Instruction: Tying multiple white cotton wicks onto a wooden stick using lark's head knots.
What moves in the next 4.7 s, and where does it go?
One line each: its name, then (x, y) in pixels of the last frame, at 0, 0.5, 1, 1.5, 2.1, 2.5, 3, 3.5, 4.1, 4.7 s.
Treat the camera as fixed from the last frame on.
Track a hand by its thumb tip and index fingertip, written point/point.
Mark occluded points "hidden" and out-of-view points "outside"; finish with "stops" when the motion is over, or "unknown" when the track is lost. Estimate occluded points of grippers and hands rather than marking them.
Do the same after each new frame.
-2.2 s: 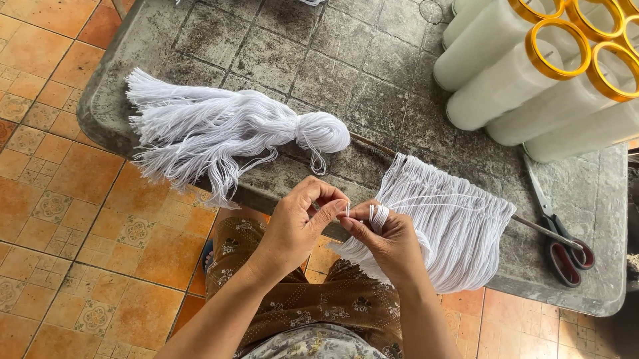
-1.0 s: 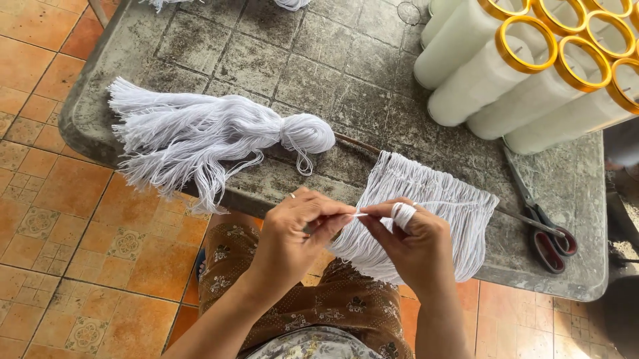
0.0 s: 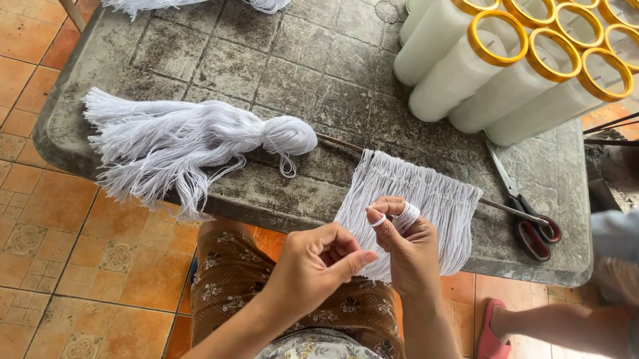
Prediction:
small bunch of white cotton wick loops: (405, 216) (401, 218) (387, 212) (384, 217) (389, 214) (385, 210) (358, 213) (361, 213) (381, 188) (306, 157)
left hand: (369, 254)/(357, 260) (363, 216)/(366, 212) (360, 221)/(356, 224) (338, 207)/(339, 213) (335, 211)/(337, 219) (337, 221)/(329, 223) (336, 205)/(332, 201) (344, 226)/(337, 225) (274, 255)/(273, 259) (259, 158)/(267, 156)
right hand: (371, 217)/(372, 216) (374, 221)/(373, 223) (369, 214)/(367, 224) (362, 219)/(357, 229) (365, 224)/(353, 216) (348, 220)/(350, 222) (348, 219)/(341, 212) (388, 192)/(344, 173) (391, 164)/(377, 173) (289, 170)/(286, 162)

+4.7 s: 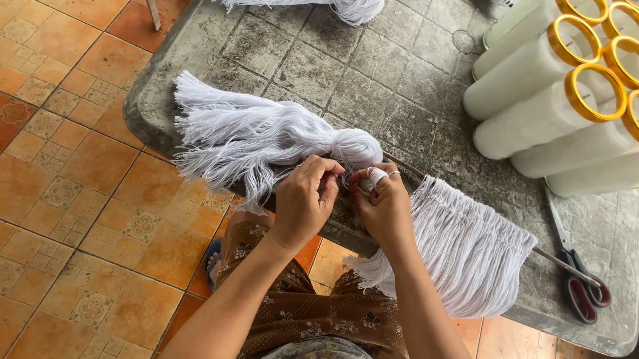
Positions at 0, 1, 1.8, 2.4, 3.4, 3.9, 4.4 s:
small bunch of white cotton wick loops: (372, 179) (428, 229) (566, 262) (424, 248) (435, 268) (442, 266) (430, 272)
left hand: (331, 175)/(339, 174) (337, 164)/(339, 158) (366, 223)/(378, 207) (394, 230)/(408, 212) (410, 259)/(408, 266) (409, 268)/(391, 273) (424, 259)/(416, 254)
right hand: (353, 189)/(352, 181) (397, 237)/(398, 244) (523, 244)/(523, 240) (388, 249)/(385, 246) (448, 254)/(434, 263) (411, 262)/(409, 261) (395, 271)/(398, 276)

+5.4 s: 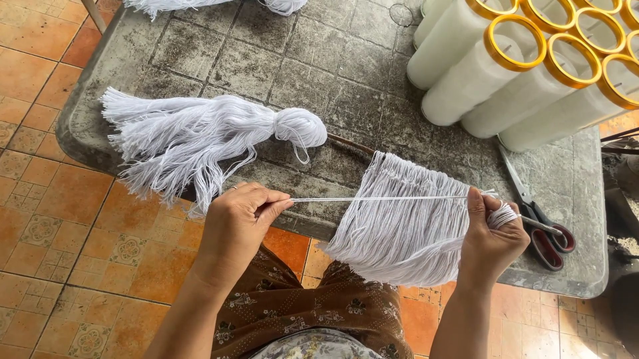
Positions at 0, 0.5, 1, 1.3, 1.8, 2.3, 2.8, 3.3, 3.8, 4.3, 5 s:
small bunch of white cotton wick loops: (500, 214) (480, 215) (434, 209) (391, 194) (420, 228) (419, 220) (406, 222) (402, 218) (394, 221) (394, 228) (413, 219)
left hand: (290, 203)/(287, 199) (275, 179)/(276, 182) (333, 198)/(328, 200) (329, 216)/(330, 223) (354, 232)/(359, 225) (386, 275)/(378, 281) (370, 223)/(363, 220) (373, 224)/(372, 222) (361, 225)/(356, 224) (355, 221)/(349, 212) (363, 234)/(364, 229)
right hand: (472, 191)/(473, 204) (450, 195)/(454, 206) (392, 209)/(403, 188) (349, 203)/(347, 200) (373, 237)/(375, 239) (384, 221)/(387, 223) (380, 232)/(381, 231) (383, 220)/(376, 225) (372, 221)/(375, 228) (364, 229)/(365, 232) (385, 226)/(372, 218)

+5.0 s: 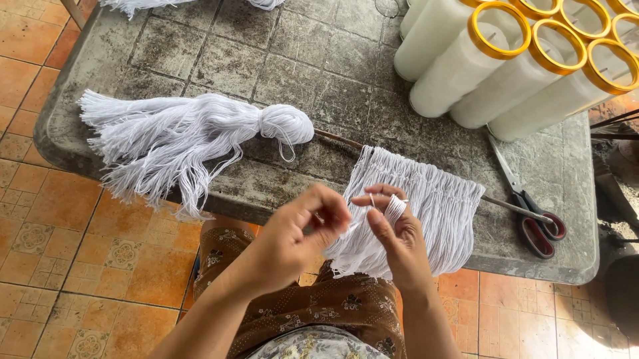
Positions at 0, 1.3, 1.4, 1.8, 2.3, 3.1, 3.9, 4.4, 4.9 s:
small bunch of white cotton wick loops: (393, 209) (456, 252) (469, 275) (575, 352) (588, 281) (579, 264) (561, 271) hidden hidden
wooden stick hung with white wicks: (423, 174) (423, 174) (423, 174) (429, 190) (418, 182) (426, 187) (454, 194) (408, 159) (429, 173)
left hand: (343, 225)/(343, 221) (425, 271)/(416, 276) (432, 259)/(418, 278) (452, 211)/(460, 197) (462, 209)/(472, 190) (466, 210)/(484, 198) (499, 217)/(507, 210) (443, 175)/(448, 169) (290, 122)/(304, 81)
right hand: (367, 218)/(355, 210) (470, 261)/(441, 255) (499, 304)/(485, 306) outside (605, 275)/(596, 278) (599, 267)/(581, 259) (603, 298)/(600, 281) (358, 279)/(364, 267) (345, 252)/(341, 251)

